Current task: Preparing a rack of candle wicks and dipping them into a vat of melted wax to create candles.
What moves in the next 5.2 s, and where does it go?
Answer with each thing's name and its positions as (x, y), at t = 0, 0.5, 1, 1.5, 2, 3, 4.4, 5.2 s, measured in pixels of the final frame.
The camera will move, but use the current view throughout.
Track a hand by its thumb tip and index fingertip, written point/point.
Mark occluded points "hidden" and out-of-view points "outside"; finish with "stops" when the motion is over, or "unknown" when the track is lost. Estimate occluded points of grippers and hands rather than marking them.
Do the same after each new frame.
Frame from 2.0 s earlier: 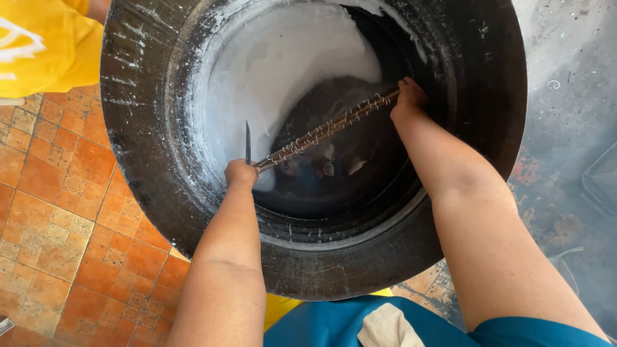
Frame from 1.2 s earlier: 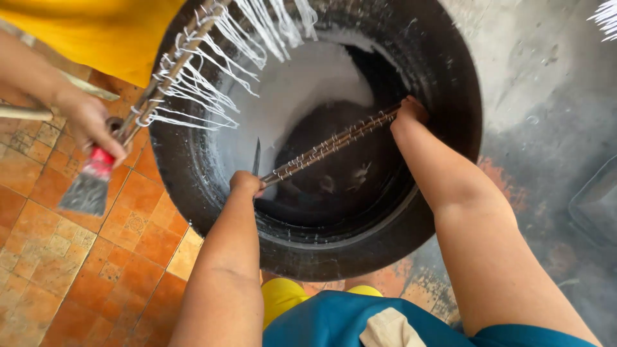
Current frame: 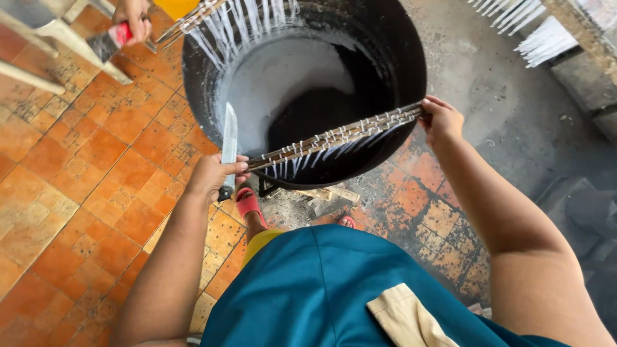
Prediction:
knife with black handle: (228, 147) (235, 158) (245, 155) (243, 153) (223, 140) (135, 73) hidden hidden
wooden rod with white wicks: hidden hidden hidden (334, 150) (328, 121) (288, 78) hidden hidden
bundle of wooden rods with wicks: (334, 138) (335, 153) (336, 155) stops
left hand: (248, 165)/(245, 158) (252, 176)/(249, 171) (250, 178)/(247, 177) (247, 175)/(242, 177) (235, 161)/(229, 172) (157, 112)/(158, 114) (26, 74)/(35, 69) (11, 39)/(27, 39)
right hand: (423, 99)/(428, 98) (424, 117)/(427, 116) (421, 117)/(424, 119) (431, 120)/(424, 125) (460, 130)/(474, 124) (358, 333)/(375, 330) (412, 204)/(414, 184) (410, 222)/(410, 202)

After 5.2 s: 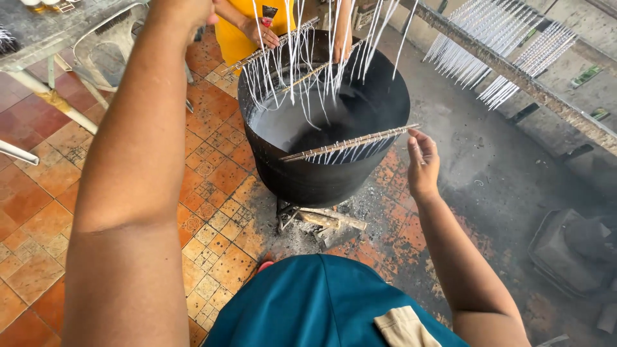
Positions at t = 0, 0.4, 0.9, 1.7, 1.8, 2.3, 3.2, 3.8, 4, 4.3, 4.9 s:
knife with black handle: hidden (216, 4) (209, 8) (263, 65) (271, 70) (271, 55) (274, 84) (280, 81) (288, 46) (288, 40) (306, 44)
wooden rod with white wicks: hidden (345, 12) (334, 25) (351, 41) (350, 41) (348, 43) (351, 30) (357, 24) stops
left hand: outside (235, 19)/(233, 23) (227, 23)/(224, 23) (257, 114)/(251, 68) (259, 113)/(259, 69) (263, 112)/(271, 67) (269, 123)/(277, 96) (267, 135)/(269, 96) (268, 108)/(278, 56) (268, 103)/(278, 52) (283, 105)/(294, 56)
right hand: (412, 137)/(410, 131) (461, 59)/(469, 38) (451, 26)/(445, 17) (463, 59)/(461, 60) (463, 60)/(461, 61) (459, 63)/(459, 65) (470, 56)/(469, 58) (481, 48)/(480, 51) (477, 49)/(476, 52) stops

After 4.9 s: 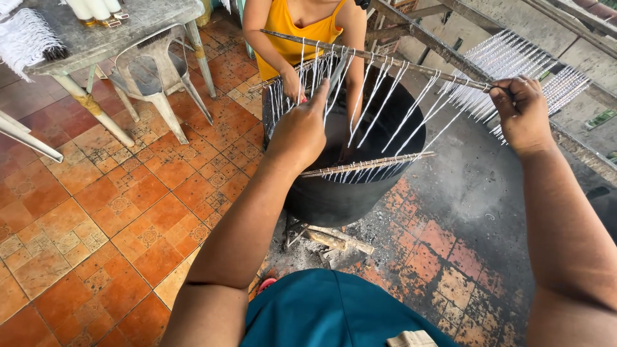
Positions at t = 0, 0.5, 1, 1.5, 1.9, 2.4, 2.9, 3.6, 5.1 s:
knife with black handle: (336, 71) (326, 119) (303, 148) (330, 82) (320, 141) (349, 110) (339, 149) (358, 70) (363, 43)
wooden rod with white wicks: (380, 59) (382, 48) (390, 38) (400, 35) (410, 32) (406, 35) (397, 36) (378, 60) (379, 67)
left hand: (310, 124)/(325, 81) (307, 145)/(319, 121) (280, 171)/(296, 151) (302, 133)/(318, 94) (296, 169)/(312, 143) (317, 157)/(336, 116) (314, 175)/(331, 151) (324, 118)/(345, 74) (335, 89)/(353, 46)
right hand: (493, 89)/(492, 91) (501, 83)/(499, 88) (511, 83)/(510, 83) (519, 81)/(518, 80) (528, 78)/(527, 78) (518, 80)/(518, 81) (509, 81)/(507, 82) (486, 102)/(486, 99) (483, 104)/(484, 101)

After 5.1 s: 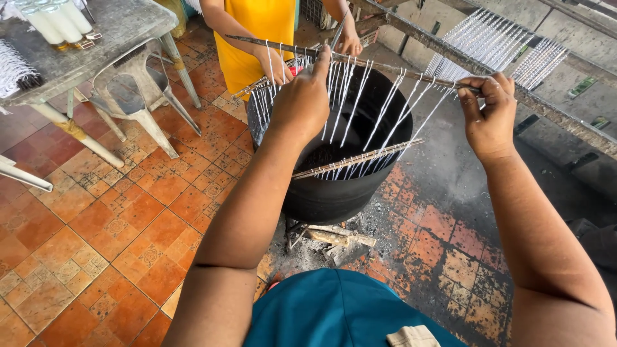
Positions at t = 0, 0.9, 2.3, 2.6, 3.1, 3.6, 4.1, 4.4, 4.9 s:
knife with black handle: (335, 40) (331, 12) hidden (335, 92) (327, 126) (311, 152) (350, 78) (359, 82) (346, 94)
wooden rod with white wicks: (355, 62) (352, 67) (356, 64) (352, 62) (348, 47) (346, 54) (344, 63) (342, 63) (339, 58)
left hand: (312, 89)/(325, 44) (329, 53)/(329, 35) (346, 51)/(349, 31) (305, 139)/(319, 95) (302, 160)/(318, 131) (281, 178)/(301, 156) (315, 131)/(334, 90) (321, 133)/(342, 94) (318, 137)/(333, 107)
right hand: (461, 87)/(461, 85) (462, 92)/(462, 89) (466, 89)/(467, 89) (466, 89)/(467, 89) (465, 80)/(465, 79) (460, 83)/(459, 83) (449, 91)/(451, 89) (446, 91)/(448, 91) (445, 87)/(447, 86)

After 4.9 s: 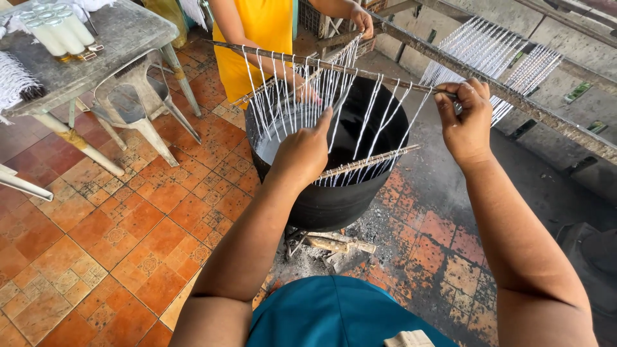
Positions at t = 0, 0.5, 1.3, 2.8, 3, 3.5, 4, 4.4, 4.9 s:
knife with black handle: (339, 101) (322, 168) (357, 84) (331, 162) (318, 166) (367, 118) (342, 196) (346, 200) (421, 192)
wooden rod with white wicks: (333, 67) (320, 45) (325, 67) (321, 46) (323, 45) (323, 53) (340, 52) (373, 74) (395, 112)
left hand: (313, 143)/(327, 114) (297, 190)/(313, 170) (321, 137)/(342, 96) (305, 188)/(322, 164) (295, 189)/(310, 166) (336, 154)/(356, 120) (309, 215)/(334, 197) (332, 227)/(341, 196) (387, 230)/(411, 193)
right hand: (436, 93)/(439, 92) (440, 77)/(438, 78) (422, 94)/(423, 92) (432, 77)/(431, 78) (431, 78)/(431, 80) (427, 83)/(426, 82) (437, 82)/(435, 82) (478, 102)/(475, 100) (514, 144)/(511, 142)

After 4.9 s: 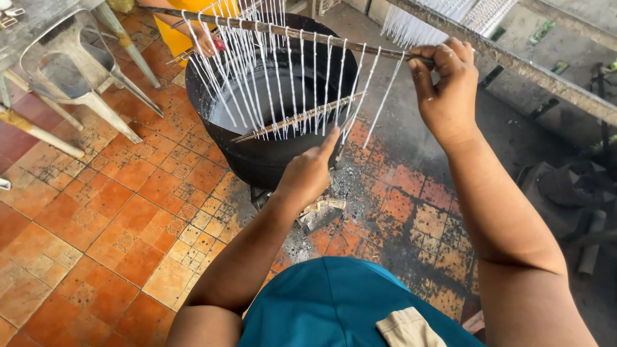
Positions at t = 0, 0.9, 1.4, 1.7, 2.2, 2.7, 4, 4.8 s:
knife with black handle: (345, 126) (212, 210) (351, 90) (405, 84) (440, 30) outside (502, 8) (477, 28)
wooden rod with white wicks: (294, 34) (352, 139) (469, 168) (529, 151) (534, 81) outside (556, 8) (502, 14)
left hand: (316, 168)/(336, 128) (219, 240)/(224, 231) (364, 121)/(366, 108) (417, 114)/(419, 103) (448, 58)/(450, 52) outside (508, 19)/(506, 18) (485, 36)/(485, 32)
right hand: (413, 57)/(412, 57) (476, 209)/(478, 208) (604, 229)/(607, 226) outside outside outside outside outside

